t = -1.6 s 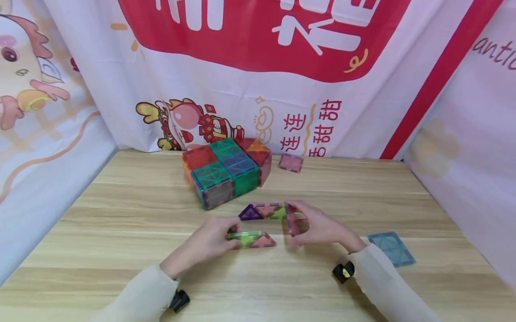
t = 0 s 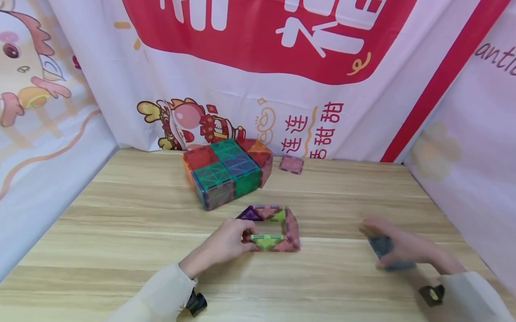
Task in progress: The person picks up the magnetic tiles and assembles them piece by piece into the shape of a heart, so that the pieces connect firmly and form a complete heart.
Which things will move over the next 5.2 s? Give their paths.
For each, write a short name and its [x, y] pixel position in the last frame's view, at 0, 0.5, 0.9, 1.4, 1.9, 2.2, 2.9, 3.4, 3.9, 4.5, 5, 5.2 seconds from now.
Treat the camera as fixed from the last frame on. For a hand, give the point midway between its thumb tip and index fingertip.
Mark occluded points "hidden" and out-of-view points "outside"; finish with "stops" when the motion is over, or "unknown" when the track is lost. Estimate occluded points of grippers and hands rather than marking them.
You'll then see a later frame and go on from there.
pink and green triangle tile panel: [268, 242] [267, 242] [266, 243] [265, 243] [266, 245] [266, 244] [271, 244] [292, 246] [307, 247] [316, 248] [320, 250] [320, 249]
purple, pink and green tile assembly: [270, 214] [270, 214] [270, 214] [270, 214] [270, 214] [270, 214] [249, 214] [273, 213] [290, 211] [299, 204] stops
blue square magnetic tile: [391, 251] [384, 249] [345, 229] [276, 216] [265, 221] [268, 221] [274, 221] [296, 222] [313, 223] [322, 223] stops
pink square magnetic tile: [291, 165] [291, 165] [291, 165] [291, 165] [291, 165] [291, 165] [291, 165] [291, 165] [291, 165] [295, 163] [298, 166] [300, 170]
left hand: [253, 244] [253, 245] [249, 245] [244, 245] [244, 246] [244, 246] [240, 241] [252, 205] [281, 177] [294, 169] stops
right hand: [362, 242] [371, 249] [333, 230] [267, 214] [256, 219] [263, 220] [276, 222] [298, 224] [314, 225] [321, 227] stops

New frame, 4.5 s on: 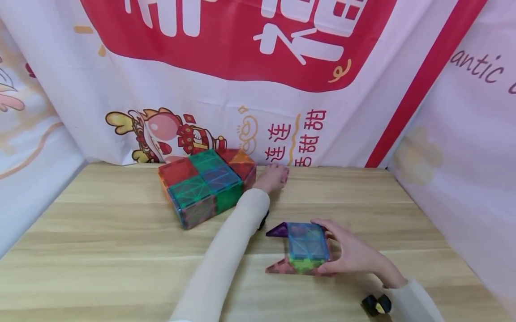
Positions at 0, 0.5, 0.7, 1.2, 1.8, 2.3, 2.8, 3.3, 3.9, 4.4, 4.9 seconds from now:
pink and green triangle tile panel: [303, 267] [307, 268] [308, 267] [307, 268] [307, 268] [302, 267] [300, 270] [296, 271] [291, 247] [290, 222] [290, 222]
purple, pink and green tile assembly: [281, 231] [283, 228] [282, 228] [281, 231] [279, 236] [292, 238] hidden hidden hidden [282, 252] [284, 252]
blue square magnetic tile: [308, 241] [311, 242] [312, 242] [311, 243] [311, 242] [307, 242] [304, 243] [302, 244] [292, 224] hidden hidden
pink square magnetic tile: [280, 174] [283, 176] [285, 180] [290, 193] [282, 202] [275, 242] [272, 246] [270, 248] [261, 230] hidden hidden
left hand: [279, 179] [277, 180] [279, 183] [283, 197] [280, 201] [273, 242] [273, 243] [273, 245] [266, 231] [262, 218] [241, 220]
right hand: [308, 243] [312, 243] [312, 243] [312, 244] [312, 244] [308, 244] [303, 246] [292, 246] [288, 227] [288, 215] [290, 217]

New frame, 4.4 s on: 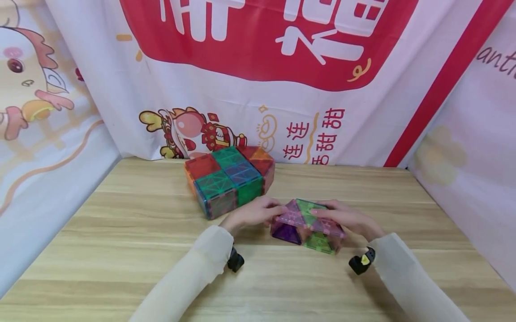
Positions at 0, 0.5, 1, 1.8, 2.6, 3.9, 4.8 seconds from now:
pink and green triangle tile panel: [308, 216] [308, 216] [302, 220] [292, 229] [289, 229] [287, 228] [284, 212]
purple, pink and green tile assembly: [304, 236] [304, 237] [298, 239] [279, 260] [283, 265] [282, 263] [276, 245]
large multicolored magnetic tile box: [228, 181] [228, 181] [228, 181] [228, 181] [228, 181] [228, 192] [236, 208]
left hand: [281, 211] [262, 211] [288, 232] [270, 227] [201, 167] [195, 178] [206, 206]
right hand: [306, 210] [308, 211] [304, 216] [292, 213] [291, 215] [293, 226] [290, 210]

